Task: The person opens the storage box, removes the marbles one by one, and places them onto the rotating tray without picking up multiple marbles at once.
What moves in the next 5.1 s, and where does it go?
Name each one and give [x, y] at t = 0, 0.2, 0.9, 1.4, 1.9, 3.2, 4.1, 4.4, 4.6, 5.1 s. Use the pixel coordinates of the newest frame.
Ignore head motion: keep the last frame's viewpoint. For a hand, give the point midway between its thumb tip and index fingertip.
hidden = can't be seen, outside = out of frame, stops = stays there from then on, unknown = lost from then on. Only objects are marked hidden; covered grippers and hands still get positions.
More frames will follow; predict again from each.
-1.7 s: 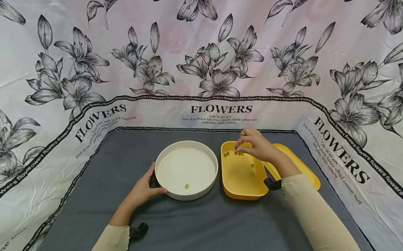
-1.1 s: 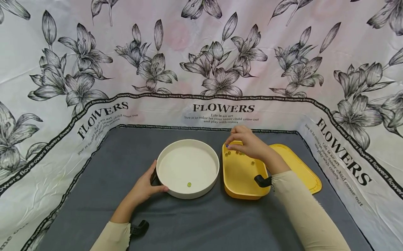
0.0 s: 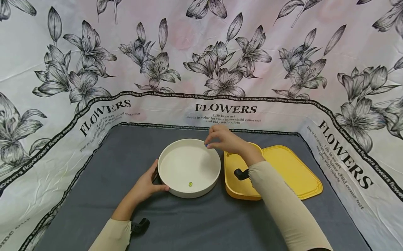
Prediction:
blue glass marble: [207, 146] [203, 144] [191, 149] [197, 188] stops
right hand: [209, 147] [206, 146] [194, 150] [193, 152] [203, 144] [245, 157] [255, 172] [255, 174] [255, 175] [259, 178]

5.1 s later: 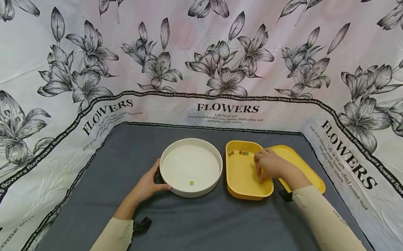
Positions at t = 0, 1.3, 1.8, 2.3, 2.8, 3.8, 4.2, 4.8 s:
pale yellow glass marble: [260, 179] [255, 168] [247, 160] [241, 153] [231, 149] [209, 141] [202, 139] [198, 144]
right hand: [261, 178] [257, 169] [250, 162] [243, 154] [234, 149] [212, 141] [205, 140] [201, 144]

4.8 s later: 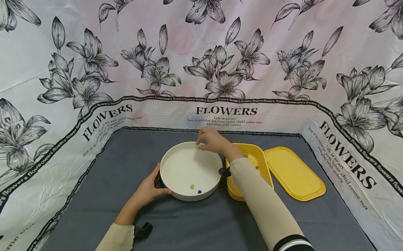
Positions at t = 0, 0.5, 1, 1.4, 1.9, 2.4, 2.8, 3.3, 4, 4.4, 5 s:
pale yellow glass marble: [198, 146] [194, 150] [192, 153] [192, 153] [193, 159] stops
right hand: [201, 146] [198, 150] [196, 153] [196, 151] [206, 142] [224, 143] [240, 148] [252, 159] [256, 163] stops

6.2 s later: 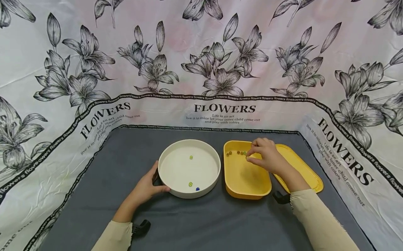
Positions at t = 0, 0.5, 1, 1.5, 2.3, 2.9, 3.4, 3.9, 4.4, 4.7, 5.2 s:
grey-green glass marble: [247, 158] [239, 156] [228, 151] [217, 144] [203, 141] [191, 140] [187, 143] [185, 145] [183, 147] [185, 156] [185, 156]
right hand: [249, 159] [241, 158] [232, 152] [221, 146] [210, 142] [200, 141] [196, 143] [195, 145] [194, 147] [194, 147] [199, 139]

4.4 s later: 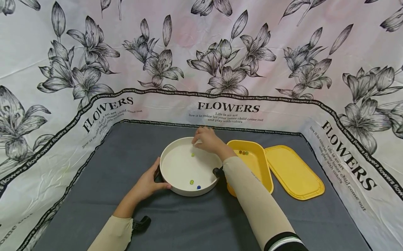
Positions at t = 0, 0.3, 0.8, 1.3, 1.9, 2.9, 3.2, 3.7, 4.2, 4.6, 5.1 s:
grey-green glass marble: [194, 145] [190, 178] stops
right hand: [197, 145] [197, 145] [202, 137] [220, 136] [240, 139] [251, 147] [249, 144] [238, 146] [234, 151] [232, 154] [232, 154]

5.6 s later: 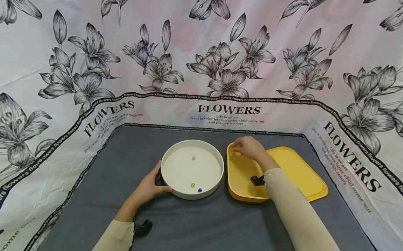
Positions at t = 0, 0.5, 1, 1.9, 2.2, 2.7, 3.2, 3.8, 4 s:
brownish glass marble: [232, 149] [230, 139] [216, 137] [199, 138] [196, 140] [193, 146] [191, 149] [192, 155] [192, 155]
right hand: [234, 148] [232, 141] [217, 138] [202, 140] [198, 141] [195, 145] [195, 148] [210, 136] [220, 137]

